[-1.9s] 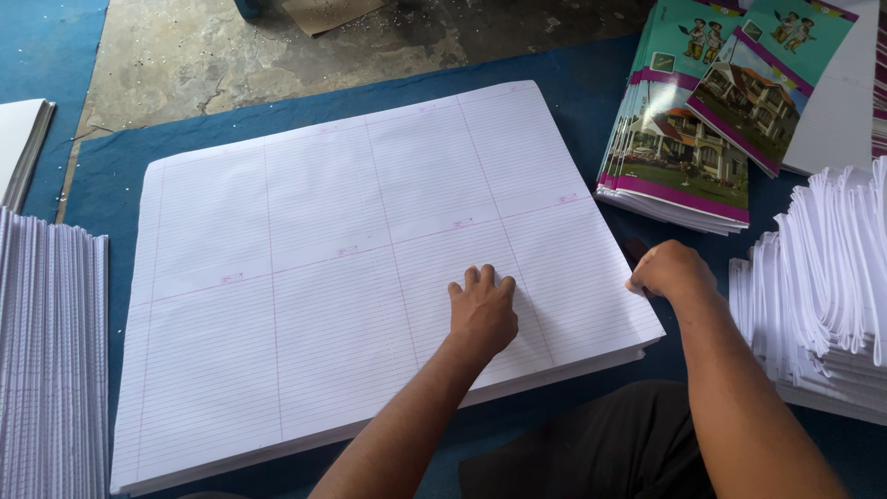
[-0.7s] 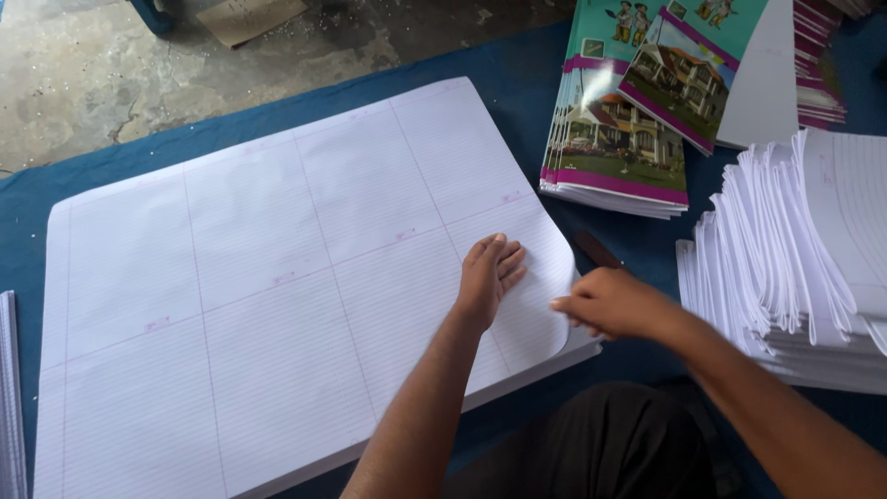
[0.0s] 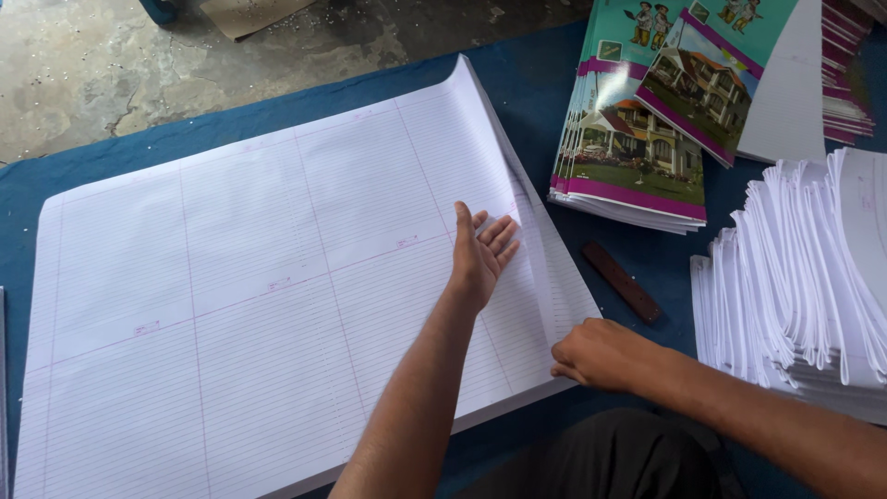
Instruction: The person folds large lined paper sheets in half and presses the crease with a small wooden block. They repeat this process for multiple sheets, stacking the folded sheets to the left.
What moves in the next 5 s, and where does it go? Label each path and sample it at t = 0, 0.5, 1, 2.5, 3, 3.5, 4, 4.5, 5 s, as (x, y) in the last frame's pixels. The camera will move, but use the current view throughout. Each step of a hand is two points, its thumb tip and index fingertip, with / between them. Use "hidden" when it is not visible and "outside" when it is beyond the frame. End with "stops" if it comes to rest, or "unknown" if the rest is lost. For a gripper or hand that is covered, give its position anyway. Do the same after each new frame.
left hand: (459, 209)/(484, 217) (431, 199)/(462, 205) (431, 200)/(461, 204) (502, 224)/(482, 190) (507, 209)/(496, 203) (501, 213)/(495, 206) (499, 211)/(502, 206) (502, 214)/(507, 219) (500, 214)/(506, 223)
right hand: (555, 376)/(579, 371) (577, 372)/(609, 366) (578, 374)/(613, 367) (573, 372)/(603, 367) (574, 373)/(603, 368) (574, 373)/(604, 368) (572, 373)/(602, 368) (573, 376)/(603, 369) (567, 350)/(607, 333)

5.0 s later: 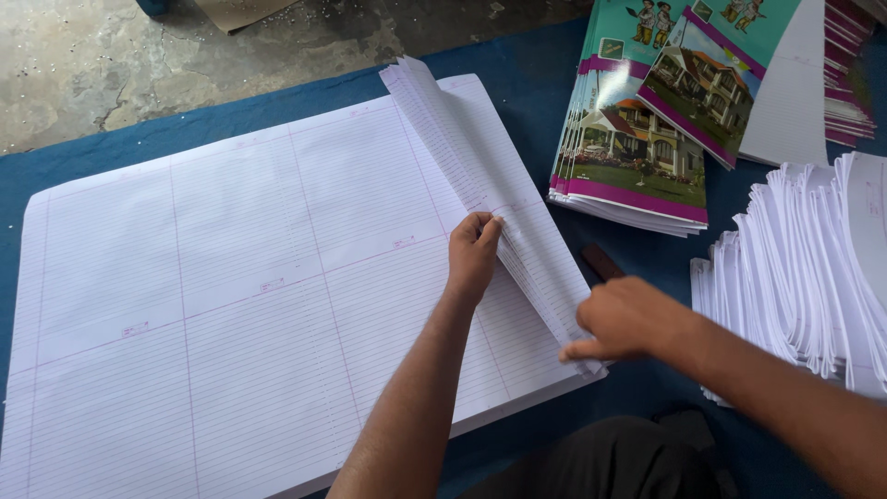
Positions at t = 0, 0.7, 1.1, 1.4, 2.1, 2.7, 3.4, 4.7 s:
bunch of large lined paper sheets: (302, 280) (305, 277) (314, 276) (312, 277) (301, 297) (310, 297) (208, 332) (177, 335)
left hand: (498, 218)/(504, 227) (483, 216)/(472, 190) (483, 215)/(467, 196) (486, 209)/(470, 199) (417, 241)/(419, 247) (251, 318)/(251, 324) (89, 373)/(78, 377) (36, 389)/(26, 391)
right hand: (565, 357)/(606, 340) (536, 209)/(530, 224) (555, 237)/(558, 250) (554, 238)/(565, 247) (409, 263)/(436, 268) (370, 298)/(392, 238) (298, 325)/(314, 254) (276, 284)/(299, 238)

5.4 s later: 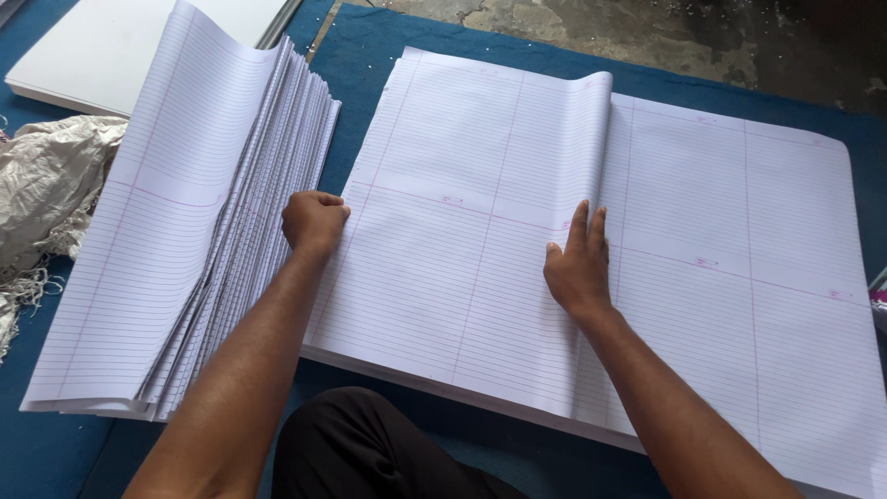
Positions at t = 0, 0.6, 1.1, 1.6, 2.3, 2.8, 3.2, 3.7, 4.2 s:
small dark wooden block: outside outside outside outside (882, 435) outside (851, 335) (624, 269) (600, 298)
left hand: (345, 210)/(342, 207) (501, 281)/(512, 212) (501, 285)/(521, 210) (496, 290)/(516, 211) (502, 290)/(512, 212) stops
right hand: (550, 245)/(588, 204) (550, 248)/(592, 204) (579, 246)/(606, 217) (749, 301)/(754, 284) (866, 422)/outside (886, 416)/outside (840, 346)/(838, 312) (610, 278)/(589, 235) (600, 309)/(575, 279)

